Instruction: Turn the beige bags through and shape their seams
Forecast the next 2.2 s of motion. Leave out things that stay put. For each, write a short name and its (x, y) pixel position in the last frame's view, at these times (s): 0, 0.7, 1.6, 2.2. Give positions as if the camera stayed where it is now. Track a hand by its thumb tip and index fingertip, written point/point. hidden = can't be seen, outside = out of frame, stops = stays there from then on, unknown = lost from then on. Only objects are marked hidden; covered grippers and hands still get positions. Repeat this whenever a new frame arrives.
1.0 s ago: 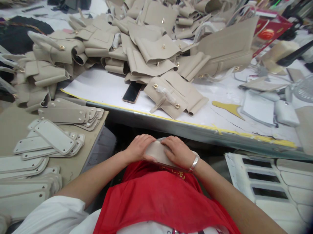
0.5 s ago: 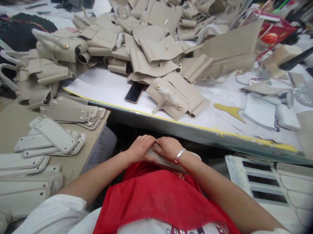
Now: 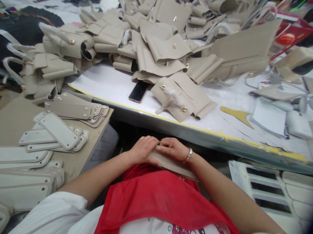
beige handbag with studded base: (168, 162) (170, 160) (174, 160) (176, 162)
left hand: (161, 163)/(159, 145) (161, 164)/(160, 143) (172, 164)/(172, 147) (192, 176)/(189, 156)
right hand: (158, 148)/(164, 153) (158, 149)/(165, 151) (194, 171)/(199, 155) (202, 168)/(195, 160)

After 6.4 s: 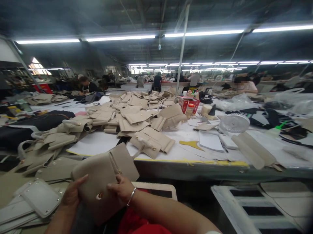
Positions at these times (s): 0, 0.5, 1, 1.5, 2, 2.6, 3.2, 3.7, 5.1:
beige handbag with studded base: (104, 182) (100, 187) (83, 192) (149, 172) (167, 179) (173, 183) hidden hidden (213, 231)
left hand: (91, 176)/(90, 171) (84, 182)/(84, 175) (68, 176)/(68, 171) (144, 184)/(145, 175) (167, 183)/(167, 183) (173, 192)/(172, 188) outside/(218, 221) outside outside
right hand: (106, 185)/(108, 177) (120, 182)/(121, 180) (109, 182)/(109, 176) (160, 160)/(157, 162) (178, 166)/(176, 168) (180, 193)/(178, 196) unknown

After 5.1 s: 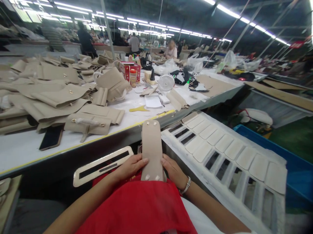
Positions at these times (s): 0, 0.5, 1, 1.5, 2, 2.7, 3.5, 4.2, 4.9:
beige handbag with studded base: (152, 153) (149, 149) (138, 155) (138, 148) (126, 153) (127, 185) (142, 181) (146, 154) (138, 150)
left hand: (148, 160)/(153, 159) (148, 164)/(150, 161) (139, 171)/(143, 167) (140, 166)/(137, 166) unknown
right hand: (162, 157)/(155, 160) (156, 158)/(159, 148) (150, 161)/(150, 156) (148, 157)/(147, 157) (142, 160)/(141, 163) (149, 186)/(147, 187) (164, 173)/(161, 169) (156, 135)/(153, 127) (143, 131)/(142, 131)

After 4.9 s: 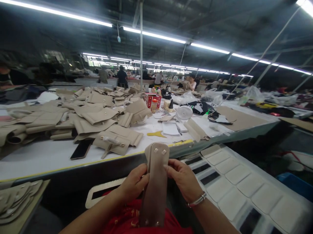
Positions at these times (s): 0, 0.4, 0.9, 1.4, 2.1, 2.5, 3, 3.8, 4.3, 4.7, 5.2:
beige handbag with studded base: (156, 185) (151, 184) (153, 187) (153, 188) (151, 187) (154, 188) (153, 185) (149, 184) (142, 186) (139, 182) (138, 180)
left hand: (150, 174)/(151, 178) (148, 165)/(148, 173) (151, 169)/(150, 179) (152, 170)/(151, 179) (147, 183)/(151, 181) (150, 186)/(153, 191) (150, 178)/(149, 189) (144, 178)/(144, 188) (132, 178)/(130, 168) (135, 181)/(127, 192) (131, 181)/(125, 192)
right hand: (164, 165)/(162, 164) (158, 163)/(156, 163) (158, 167)/(155, 165) (160, 164)/(157, 168) (155, 184)/(159, 190) (154, 187)/(162, 196) (157, 180)/(165, 190) (153, 181)/(156, 187) (147, 189)/(145, 188) (134, 193)/(132, 193) (132, 186)/(133, 187)

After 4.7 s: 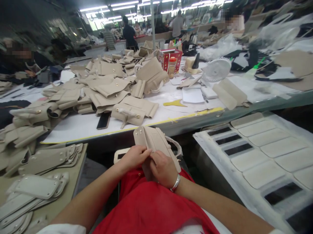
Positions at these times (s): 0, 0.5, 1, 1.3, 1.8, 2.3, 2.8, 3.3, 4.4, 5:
beige handbag with studded base: (156, 151) (155, 149) (152, 149) (152, 148) (154, 149) (151, 148) (150, 148) stops
left hand: (151, 150)/(145, 158) (148, 149)/(143, 158) (144, 151)/(140, 160) (144, 151)/(140, 160) (143, 148)/(142, 158) (142, 152)/(141, 159) (141, 152)/(140, 159) (141, 151)/(140, 160) (142, 158)/(142, 165) (140, 158)/(141, 165)
right hand: (152, 160)/(149, 159) (149, 153)/(150, 154) (149, 151)/(150, 153) (150, 151)/(150, 154) (148, 163)/(140, 164) (151, 156)/(147, 156) (146, 160)/(146, 154) (145, 158)/(148, 152) (143, 158)/(147, 151) (141, 156)/(146, 149)

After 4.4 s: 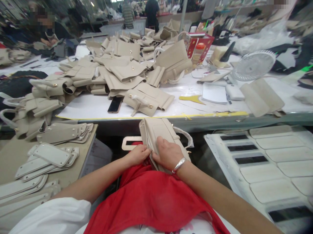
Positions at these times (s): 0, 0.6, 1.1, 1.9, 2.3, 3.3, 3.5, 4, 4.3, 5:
left hand: (152, 150)/(151, 157) (150, 150)/(150, 156) (149, 149)/(149, 156) (152, 140)/(149, 150) (151, 144)/(147, 150) (152, 143)/(148, 152) (151, 143)/(147, 151) (151, 143)/(146, 150) (151, 143)/(146, 150) (151, 140)/(146, 149)
right hand: (154, 151)/(158, 145) (152, 148)/(157, 142) (154, 146)/(156, 139) (152, 143)/(157, 137) (152, 144)/(156, 137) (150, 142)/(157, 135) (149, 144)/(156, 135) (151, 148)/(156, 134) (151, 142)/(156, 134) (150, 142)/(156, 134)

